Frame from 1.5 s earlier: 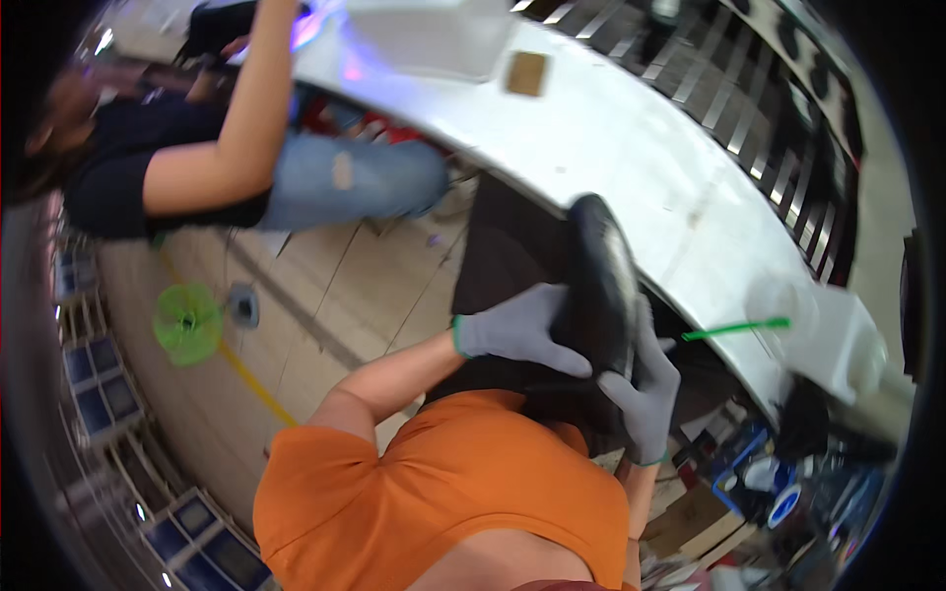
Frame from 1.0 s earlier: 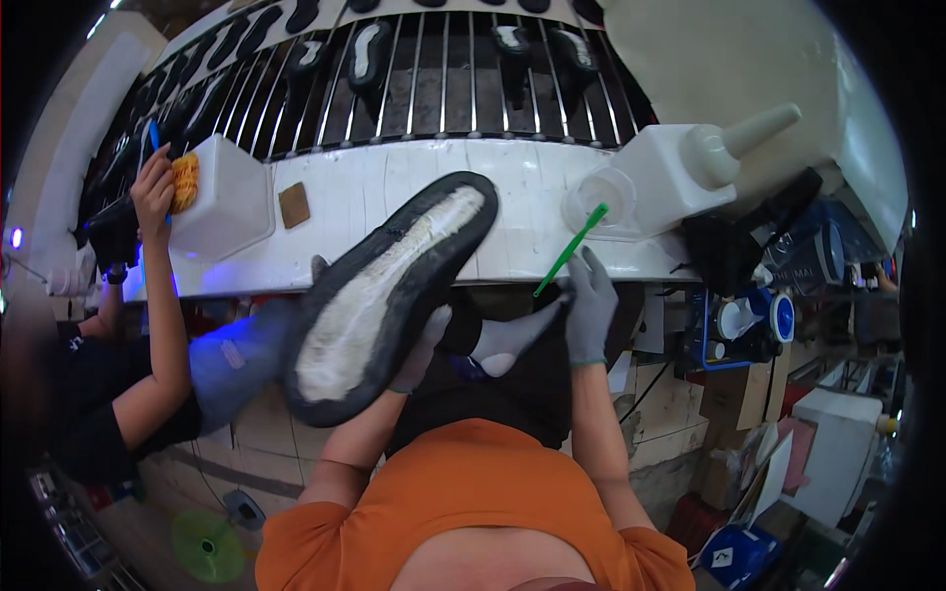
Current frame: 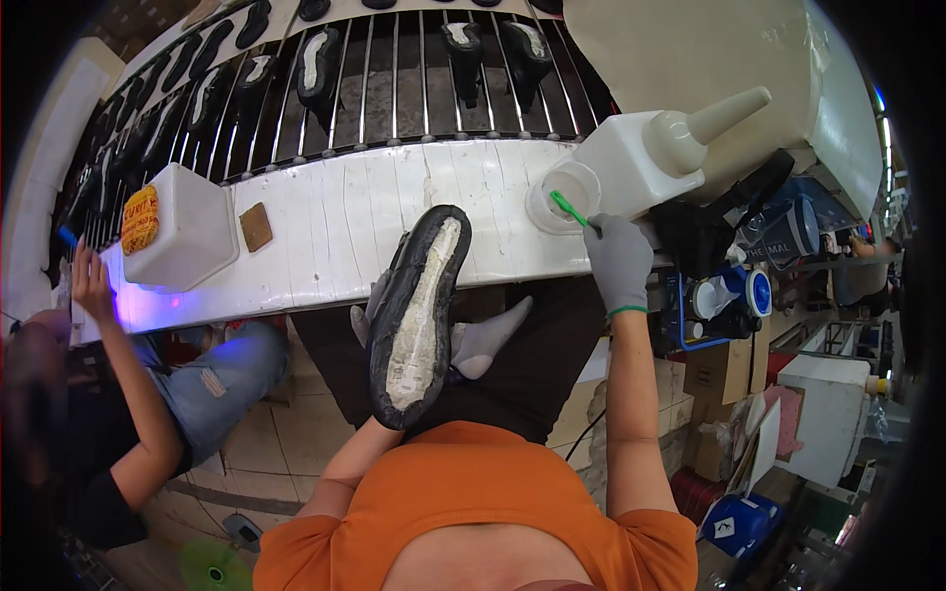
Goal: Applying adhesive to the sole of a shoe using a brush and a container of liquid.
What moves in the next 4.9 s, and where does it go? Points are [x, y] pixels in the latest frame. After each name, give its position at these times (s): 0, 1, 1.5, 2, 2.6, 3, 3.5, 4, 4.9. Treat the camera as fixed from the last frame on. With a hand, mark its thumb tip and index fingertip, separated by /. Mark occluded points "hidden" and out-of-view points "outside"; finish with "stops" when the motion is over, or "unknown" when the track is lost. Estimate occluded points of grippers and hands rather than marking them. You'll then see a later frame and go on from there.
black boot with white underside: [418, 315] [463, 307] [471, 308] [475, 307] [465, 306] [466, 306] [465, 303] [463, 302] [489, 266]
green brush: [571, 210] [443, 323] [442, 305] [475, 203] [483, 212] [427, 345] [418, 378] [420, 413] [462, 336]
left hand: [459, 325]/[439, 288] [511, 310]/[438, 288] [508, 307]/[438, 296] [504, 299]/[448, 293] [513, 301]/[429, 289] [513, 313]/[435, 291] [511, 312]/[440, 271] [508, 318]/[466, 251] [487, 319]/[499, 244]
right hand: [591, 229]/[595, 225] [522, 358]/[512, 327] [537, 341]/[524, 315] [548, 236]/[546, 221] [549, 242]/[546, 228] [535, 341]/[521, 316] [534, 346]/[520, 322] [542, 365]/[525, 342] [574, 290]/[568, 257]

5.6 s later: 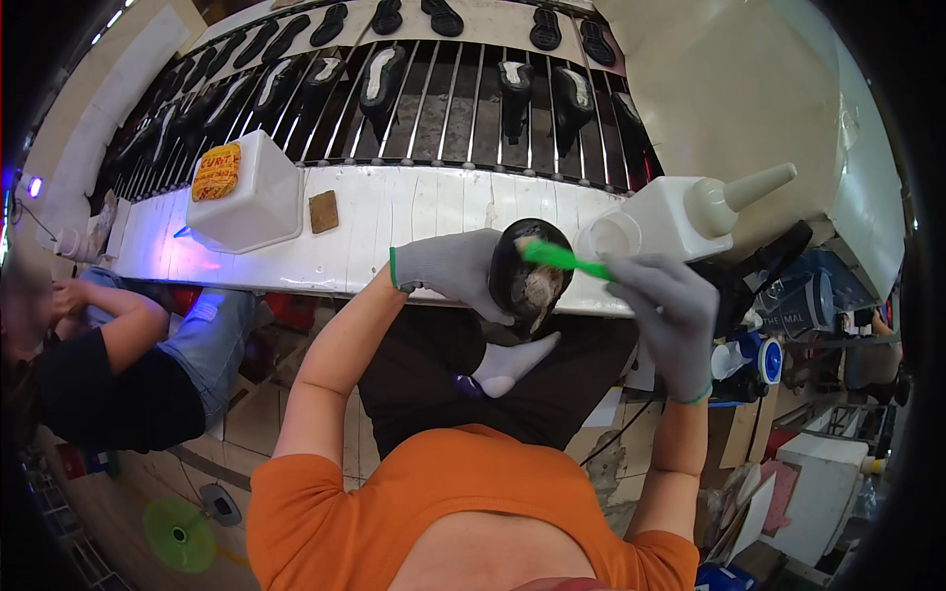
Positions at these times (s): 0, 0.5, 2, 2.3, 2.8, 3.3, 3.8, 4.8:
black boot with white underside: [531, 273] [508, 245] [528, 315] [531, 315] [544, 313] [544, 310] [533, 315] [525, 301]
green brush: [563, 260] [617, 258] [560, 300] [560, 262] [591, 217] [582, 255] [567, 309] [562, 320]
left hand: [509, 322]/[528, 281] [500, 291]/[510, 243] [502, 274]/[522, 276] [517, 291]/[521, 268] [535, 322]/[526, 257] [531, 315]/[535, 272] [516, 283]/[527, 285] [510, 260]/[523, 269]
right hand: [617, 288]/[614, 261] [633, 280]/[638, 277] [592, 326]/[588, 302] [593, 295]/[590, 274] [617, 256]/[614, 239] [613, 284]/[610, 264] [606, 320]/[598, 296] [600, 338]/[592, 319]

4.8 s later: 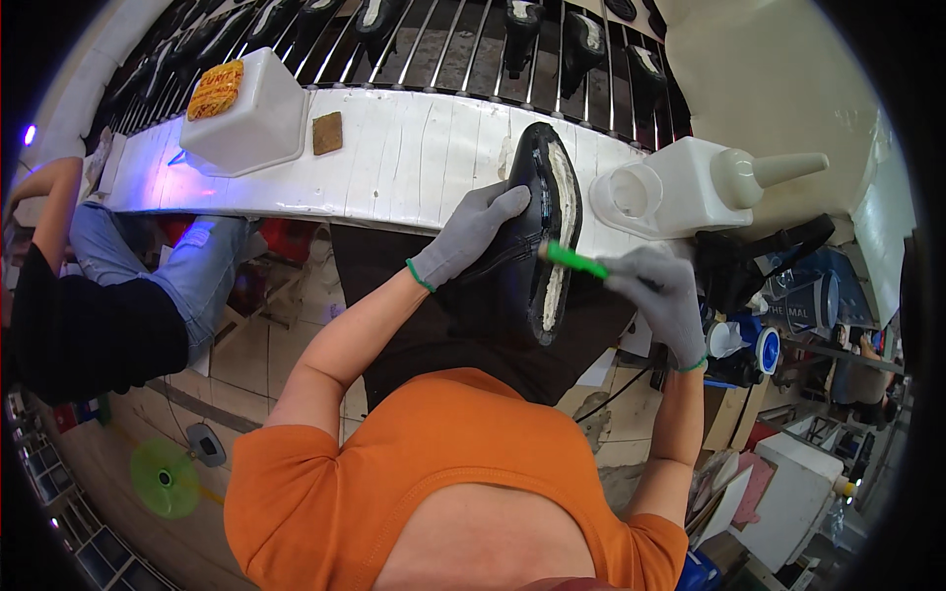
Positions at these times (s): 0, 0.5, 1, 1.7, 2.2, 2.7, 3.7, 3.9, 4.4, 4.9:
black boot with white underside: [535, 236] [531, 242] [527, 283] [515, 322] [511, 306] [511, 284] [511, 272] [510, 290] [500, 321] [500, 277]
green brush: [573, 260] [567, 295] [573, 314] [566, 293] [568, 291] [561, 267] [562, 266] [564, 285] [570, 315] [563, 290]
left hand: [524, 189]/[535, 203] [522, 184]/[535, 202] [545, 222]/[562, 250] [552, 340]/[561, 336] [544, 310]/[559, 306] [550, 258]/[570, 256] [526, 210]/[549, 237] [541, 247]/[559, 261] [542, 325]/[564, 317] [525, 215]/[545, 237]
right hand: [613, 285]/[605, 264] [605, 309]/[596, 284] [613, 318]/[598, 292] [600, 287]/[585, 266] [606, 292]/[589, 268] [600, 276]/[584, 252] [603, 272]/[587, 253] [602, 284]/[585, 262] [601, 303]/[585, 280] [597, 299]/[584, 270]

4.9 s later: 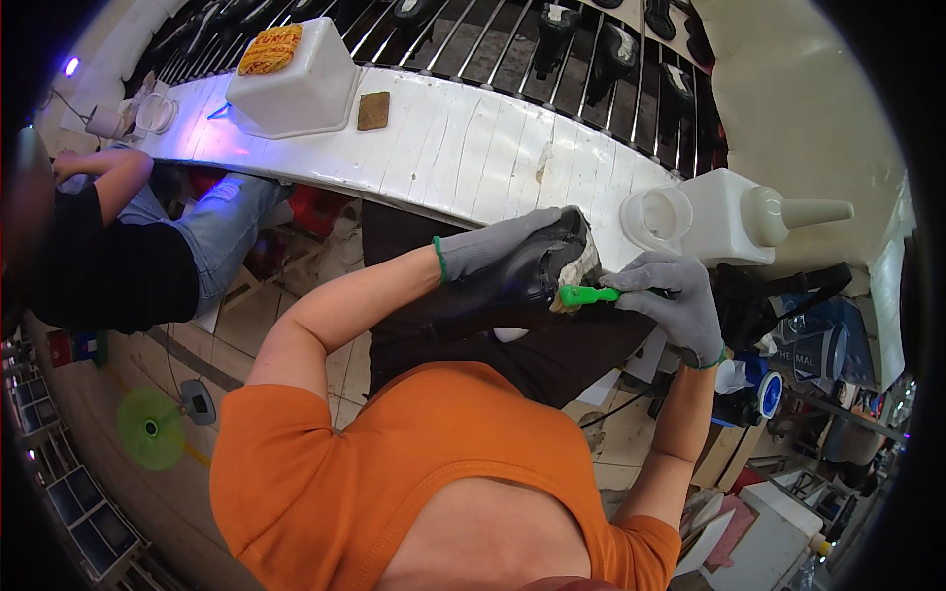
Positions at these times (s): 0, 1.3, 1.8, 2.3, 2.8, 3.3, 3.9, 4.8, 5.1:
black boot with white underside: [525, 276] [525, 168] [466, 131] [450, 14] outside stops
green brush: [587, 295] [631, 197] [593, 181] [605, 185] [597, 187] stops
left hand: [559, 219]/[575, 243] [508, 239]/[499, 158] [445, 195]/[433, 129] [450, 37]/[430, 28] outside [87, 388]/[161, 478] [112, 486]/[187, 554] [153, 568]/outside unknown
right hand: [618, 310]/[610, 279] [618, 223]/[612, 214] [598, 214]/[597, 204] stops

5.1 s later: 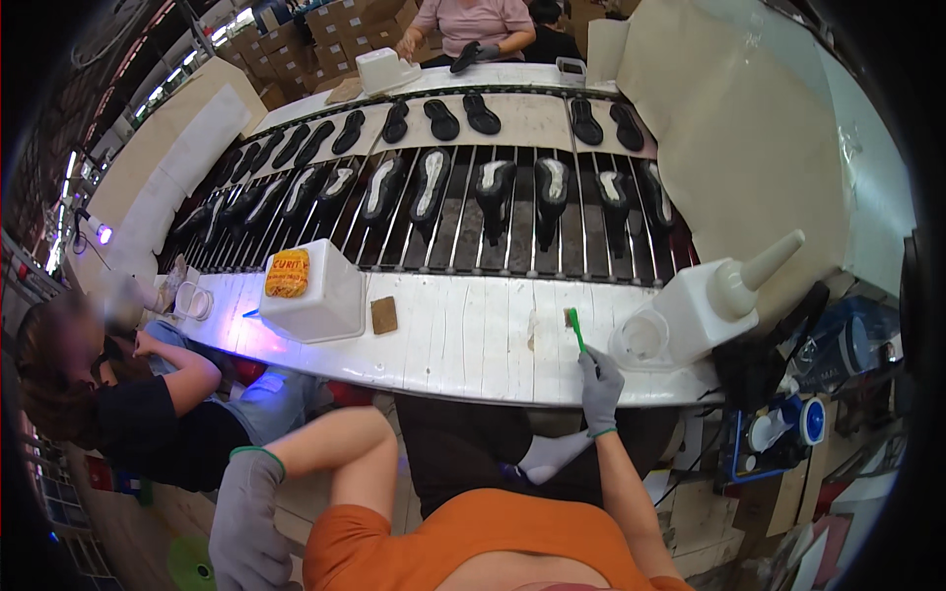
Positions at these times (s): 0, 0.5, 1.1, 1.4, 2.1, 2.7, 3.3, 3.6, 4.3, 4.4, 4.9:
green brush: [576, 329] [584, 332] [569, 350] [572, 346] [643, 345] [647, 343] [653, 326] [577, 419] [577, 427] [584, 418] [600, 354]
black boot with white underside: [551, 192] [551, 192] [550, 183] [535, 172] [535, 335] [505, 331] [531, 411] [545, 421] [553, 423] stops
right hand: [586, 356]/[588, 348] [592, 357]/[596, 348] [580, 368]/[587, 353] [583, 367]/[589, 351] [653, 367]/[657, 352] [657, 362]/[665, 363] [654, 352]/[643, 343] [595, 438]/[593, 420] [597, 448]/[593, 430] [600, 440]/[599, 424] [614, 376]/[616, 376]

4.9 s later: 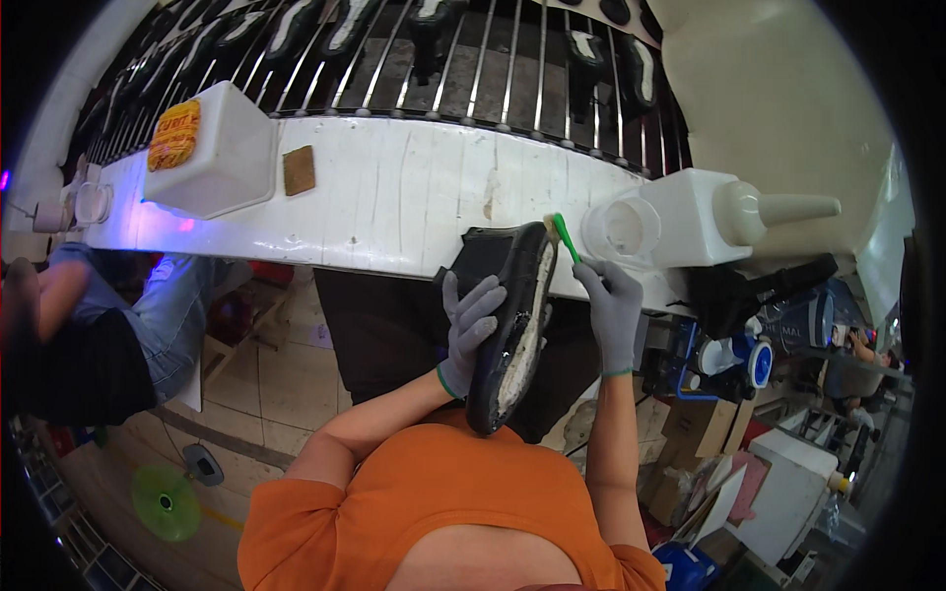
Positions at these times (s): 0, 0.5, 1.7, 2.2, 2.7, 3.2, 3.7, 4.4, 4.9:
green brush: [566, 238] [569, 238] [539, 354] [576, 284] [596, 224] [564, 249] [628, 245] [608, 230] [615, 242]
black boot with white underside: [511, 322] [511, 323] [504, 334] [544, 275] [546, 253] [518, 224] [461, 182] [435, 191] [455, 191]
left hand: [527, 326]/[494, 318] [539, 332]/[491, 324] [533, 330]/[527, 281] [519, 336]/[565, 271] [511, 298]/[548, 255] [487, 261]/[518, 227] [432, 203]/[462, 166] [421, 164]/[442, 156] [418, 175]/[436, 158]
right hand: [581, 269]/[581, 267] [586, 269]/[584, 265] [567, 376]/[564, 355] [621, 302]/[629, 278] [644, 257]/[652, 233] [602, 258]/[602, 239] [634, 266]/[643, 264] [617, 259]/[623, 254] [617, 269]/[623, 263]

